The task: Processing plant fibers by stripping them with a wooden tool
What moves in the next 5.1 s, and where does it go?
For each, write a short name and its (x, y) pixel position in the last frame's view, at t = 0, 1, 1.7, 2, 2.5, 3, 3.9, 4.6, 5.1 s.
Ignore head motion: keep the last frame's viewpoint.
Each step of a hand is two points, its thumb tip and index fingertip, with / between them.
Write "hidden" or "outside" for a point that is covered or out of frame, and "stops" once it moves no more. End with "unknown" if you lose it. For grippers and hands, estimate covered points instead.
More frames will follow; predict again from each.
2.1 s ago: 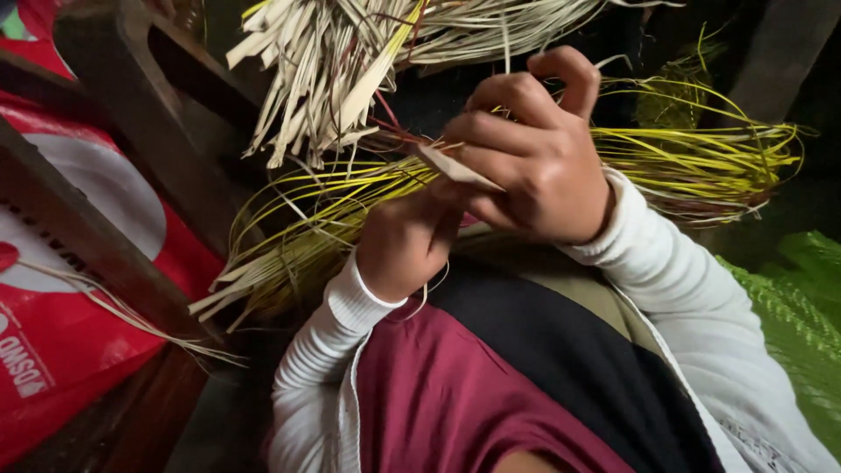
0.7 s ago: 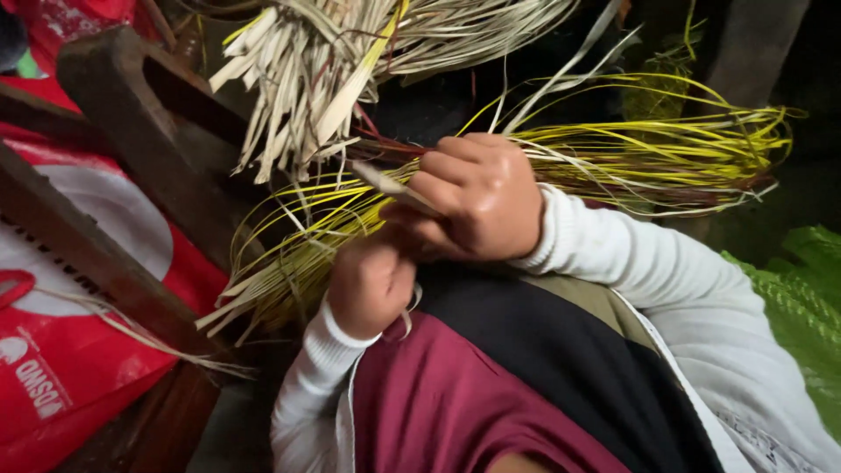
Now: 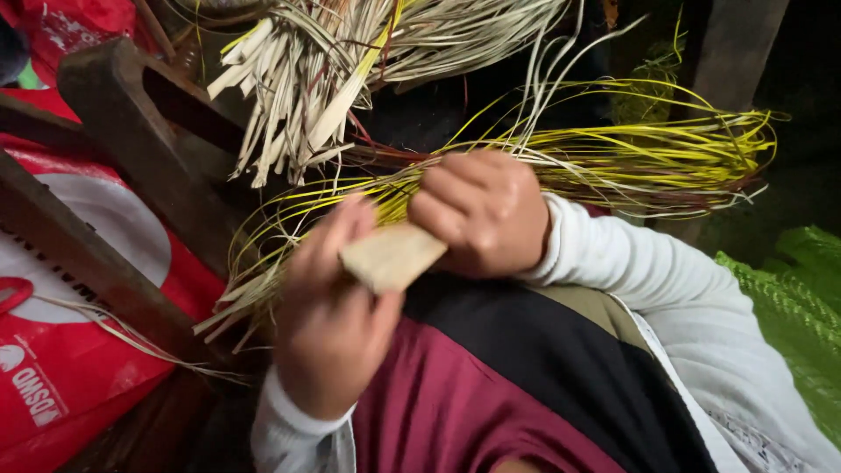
flat wooden stripping tool: (397, 254) (420, 93) (416, 50) (492, 33) (660, 71) (384, 207) (415, 95) (486, 212) (475, 241)
pale fiber strands: (528, 118) (456, 234) (471, 247) (520, 305) (439, 132) (455, 114) (460, 274) (452, 167) (460, 158)
left hand: (402, 272)/(363, 218) (452, 329)/(471, 324) (467, 433)/(489, 440) (437, 356)/(462, 371) (373, 186)/(377, 181) (422, 236)/(415, 233) (452, 437)/(480, 428) (459, 238)/(464, 211) (480, 216)/(465, 211)
right hand: (412, 217)/(426, 207) (392, 111)/(435, 115) (420, 75)/(443, 80) (459, 45)/(477, 93) (574, 127)/(565, 140) (403, 217)/(426, 204) (410, 126)/(407, 121) (499, 202)/(489, 185) (508, 254)/(500, 181)

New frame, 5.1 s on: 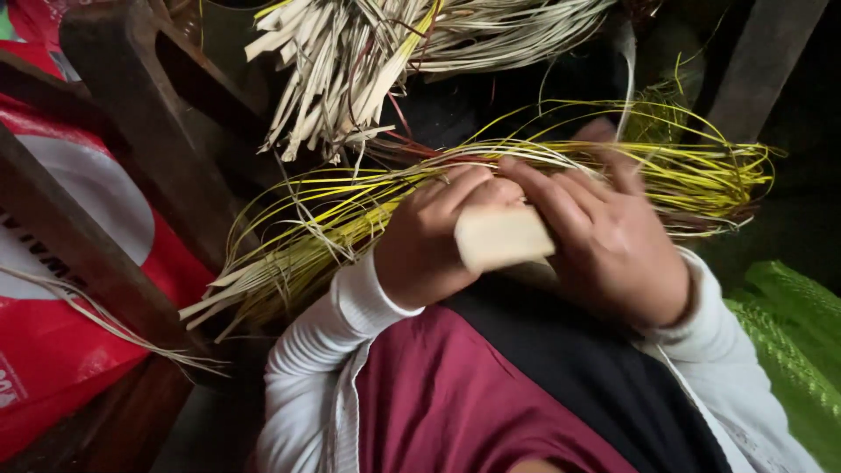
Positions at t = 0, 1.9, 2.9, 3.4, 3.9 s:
flat wooden stripping tool: (506, 238) hidden hidden (728, 238) (622, 204)
pale fiber strands: (506, 152) (503, 176) (469, 125) (429, 172) hidden
loose pale fiber strips: (105, 319) (105, 319) (259, 289) (326, 275) (356, 153)
left hand: (518, 212)/(503, 206) (409, 217)/(404, 213) (234, 227)/(235, 204) (331, 289)/(303, 240) (571, 209)/(603, 176)
right hand: (541, 253)/(536, 181) (697, 174)/(792, 90) (780, 44)/(733, 88) (673, 199)/(712, 89) (563, 192)/(533, 157)

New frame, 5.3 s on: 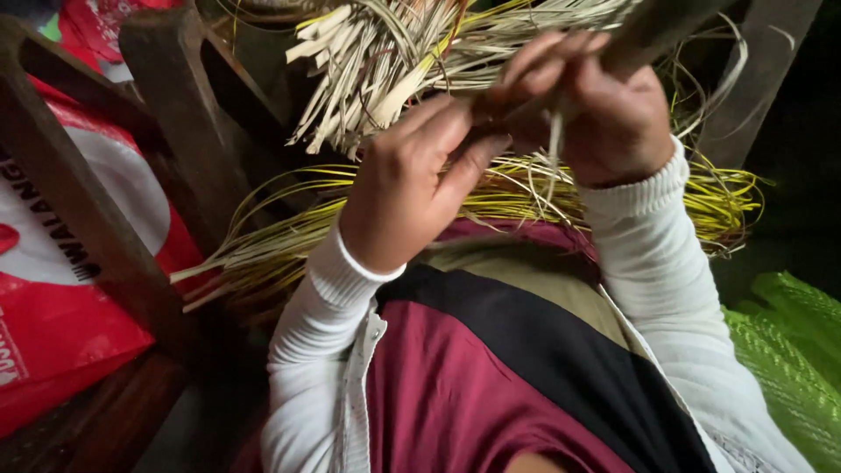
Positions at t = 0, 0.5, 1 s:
flat wooden stripping tool: (637, 46) (759, 57) (531, 113)
loose pale fiber strips: (555, 131) (530, 116) (484, 127)
left hand: (493, 139)/(490, 99) (463, 87)/(493, 53) (494, 97)/(523, 75)
right hand: (588, 63)/(536, 83) (672, 92)/(651, 97) (492, 161)/(494, 136)

